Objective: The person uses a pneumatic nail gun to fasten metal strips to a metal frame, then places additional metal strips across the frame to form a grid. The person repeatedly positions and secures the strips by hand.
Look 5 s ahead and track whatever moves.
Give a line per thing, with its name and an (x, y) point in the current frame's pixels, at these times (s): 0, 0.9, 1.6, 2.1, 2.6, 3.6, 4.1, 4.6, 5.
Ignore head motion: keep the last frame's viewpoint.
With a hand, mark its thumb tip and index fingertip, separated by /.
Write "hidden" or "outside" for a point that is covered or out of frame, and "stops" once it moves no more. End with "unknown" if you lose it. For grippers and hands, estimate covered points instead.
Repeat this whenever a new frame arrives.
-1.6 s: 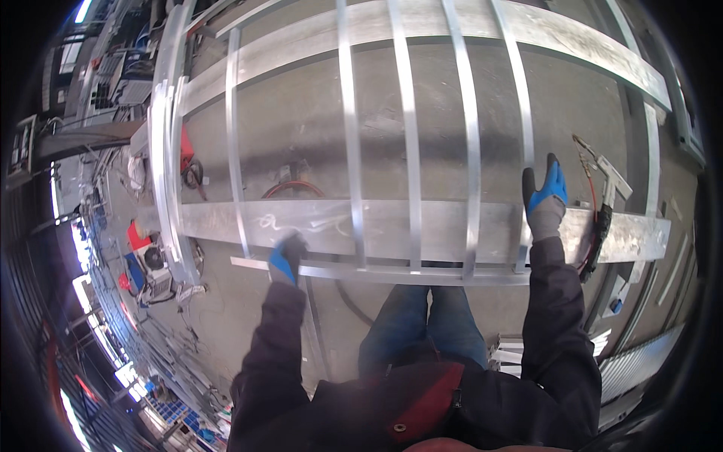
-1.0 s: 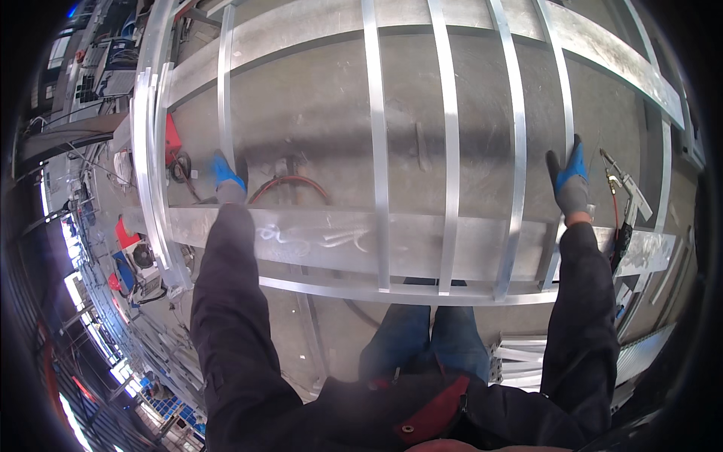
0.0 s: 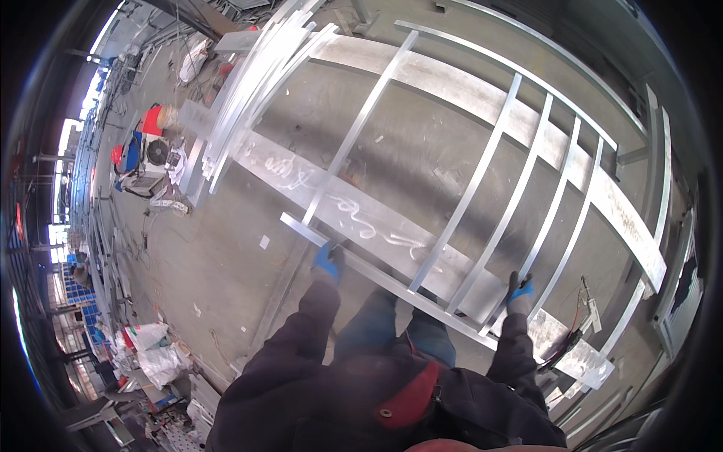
aluminium square bar: (552, 211) (306, 111) (294, 118) stops
aluminium square bar: hidden hidden (233, 101) (241, 105) (328, 100) (548, 242) (545, 233) (545, 234) (525, 263)
left hand: (336, 245)/(333, 240) (220, 167)/(208, 159) (229, 159)/(224, 156) (244, 188)/(248, 185) (314, 267)/(314, 257) (413, 326)/(418, 325) (418, 322)/(425, 323) (422, 319)/(427, 319) (439, 325)/(441, 328)
right hand: (516, 274)/(531, 274) (319, 169)/(327, 171) (279, 157)/(293, 164) (274, 168)/(293, 169) (299, 213)/(320, 212) (498, 300)/(507, 301) (498, 290)/(507, 292) stops

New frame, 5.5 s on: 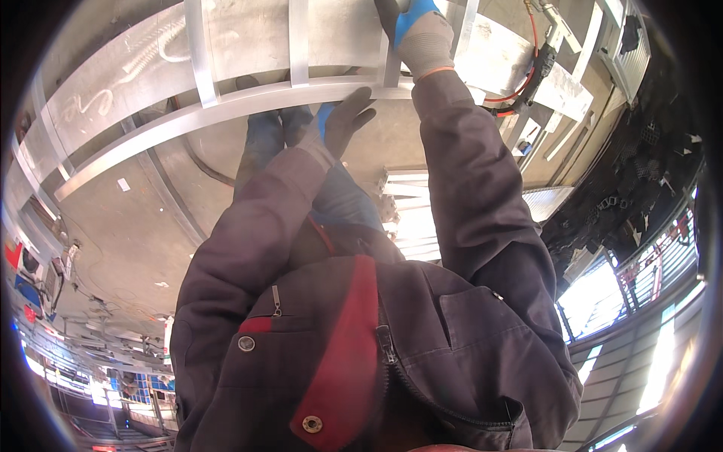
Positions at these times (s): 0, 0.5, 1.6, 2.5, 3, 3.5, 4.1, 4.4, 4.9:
aluminium square bar: (401, 9) (394, 58) (390, 52) hidden hidden hidden hidden hidden hidden
left hand: (351, 95)/(361, 87) (356, 92)/(363, 84) (357, 89)/(363, 83) (150, 163)/(157, 150) (58, 174)/(62, 174) (79, 165)/(89, 149) (149, 144)/(139, 120) (146, 176)/(141, 159) (168, 177)/(165, 155)
right hand: outside outside outside outside (155, 161)/(165, 121) (46, 192)/(56, 134) (118, 79)/(147, 38) (127, 72)/(157, 34) (125, 67)/(135, 48)

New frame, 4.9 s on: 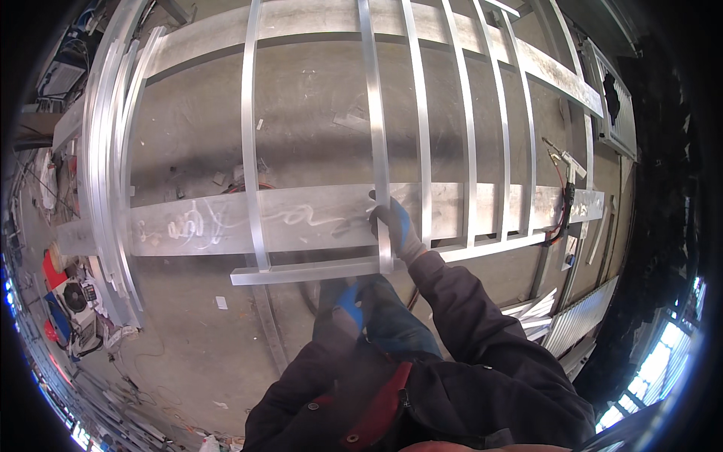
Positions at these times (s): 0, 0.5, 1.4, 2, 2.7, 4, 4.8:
aluminium square bar: (377, 119) (383, 118) (397, 119) (379, 126) (370, 125) (354, 127) (353, 132)
left hand: (370, 296)/(365, 280) (369, 297)/(366, 285) (369, 297)/(369, 286) (364, 298)/(364, 288) (370, 283)/(378, 274) (354, 285)/(371, 278) (360, 281)/(374, 269)
right hand: (379, 208)/(371, 196) (389, 206)/(369, 197) (413, 203)/(384, 193) (378, 218)/(387, 202) (364, 224)/(375, 208) (361, 236)/(346, 235) (359, 241)/(359, 234)

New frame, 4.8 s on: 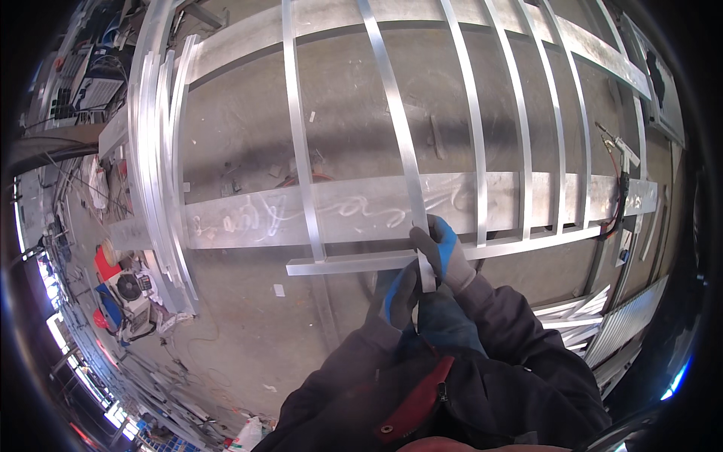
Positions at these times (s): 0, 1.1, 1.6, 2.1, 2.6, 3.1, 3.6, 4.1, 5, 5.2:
aluminium square bar: (401, 124) (445, 143) (447, 134) (438, 112) (431, 109) (429, 110) (447, 189) (451, 209) (434, 203) (435, 202)
left hand: (413, 273)/(429, 262) (478, 267)/(484, 258) (484, 267)/(492, 261) (450, 234)/(448, 224) (419, 280)/(424, 269) (411, 275)/(418, 265) (418, 263)/(434, 257) (428, 262)/(434, 254) (417, 255)/(429, 250) (416, 255)/(429, 247)
right hand: (414, 233)/(414, 225) (498, 334)/(498, 320) (499, 336)/(502, 309) (451, 239)/(466, 210) (435, 209)/(454, 182) (431, 204)/(448, 182) (432, 200)/(449, 185) (441, 207)/(451, 196) (421, 202)/(434, 184) (422, 201)/(436, 186)

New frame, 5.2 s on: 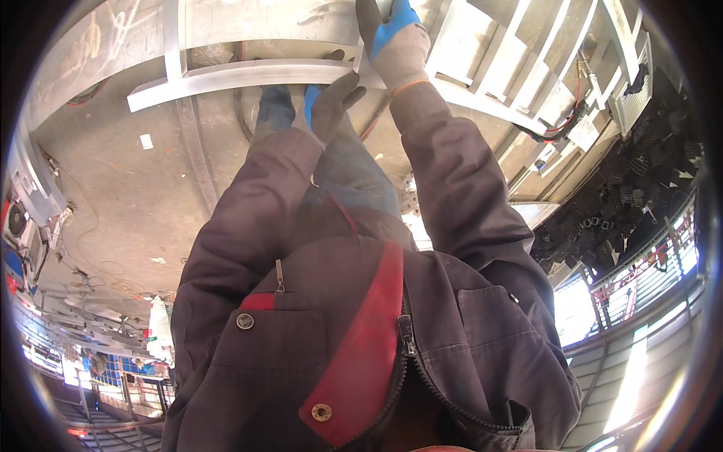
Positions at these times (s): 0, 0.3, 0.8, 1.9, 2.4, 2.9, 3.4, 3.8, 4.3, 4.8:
aluminium square bar: (384, 7) (382, 7) (381, 5) (373, 2) outside outside outside outside outside outside
left hand: (325, 77)/(345, 70) (338, 76)/(345, 66) (341, 76)/(349, 65) (352, 73)/(357, 55) (353, 69)/(358, 52) (348, 78)/(354, 62) (340, 88)/(345, 75) (343, 91)/(342, 72) (331, 68)/(349, 69) (340, 61)/(330, 57)
right hand: outside outside outside outside outside outside outside outside (368, 113)/(396, 72) (482, 73)/(506, 69)

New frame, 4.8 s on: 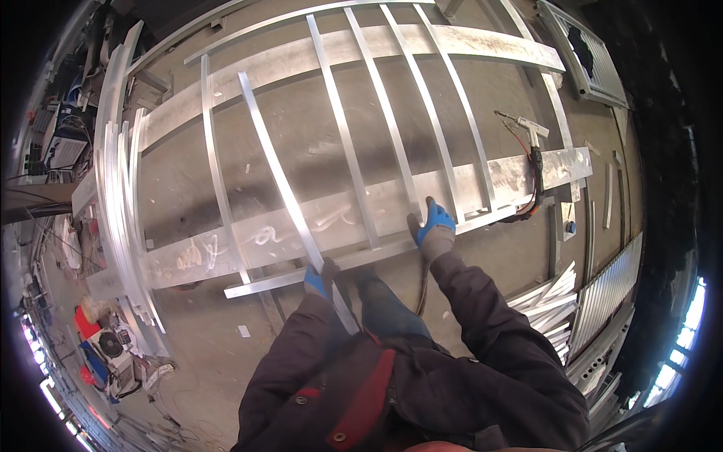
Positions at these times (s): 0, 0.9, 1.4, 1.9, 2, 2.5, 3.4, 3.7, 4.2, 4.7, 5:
aluminium square bar: (282, 186) (282, 187) (283, 186) (284, 183) (284, 182) (285, 184) (272, 240) (273, 248) (286, 251) (302, 234) (303, 236)
aluminium square bar: (341, 124) (341, 124) (342, 123) (345, 124) (346, 124) (323, 130) (325, 176) (332, 192) (336, 206) stops
left hand: (331, 259)/(327, 259) (331, 257)/(327, 259) (333, 256)/(330, 259) (334, 256)/(330, 258) (335, 256)/(331, 259) (334, 258)/(332, 261) (313, 282)/(313, 282) (309, 279)/(308, 279) (312, 277)/(310, 274) (318, 275)/(307, 262) (319, 273)/(310, 263)
right hand: (410, 219)/(428, 201) (410, 218)/(423, 205) (371, 234)/(385, 211) (367, 235)/(379, 219) (370, 233)/(383, 218) (357, 244)/(367, 223) (331, 240)/(343, 228) (327, 239)/(340, 225) (323, 239)/(343, 218) stops

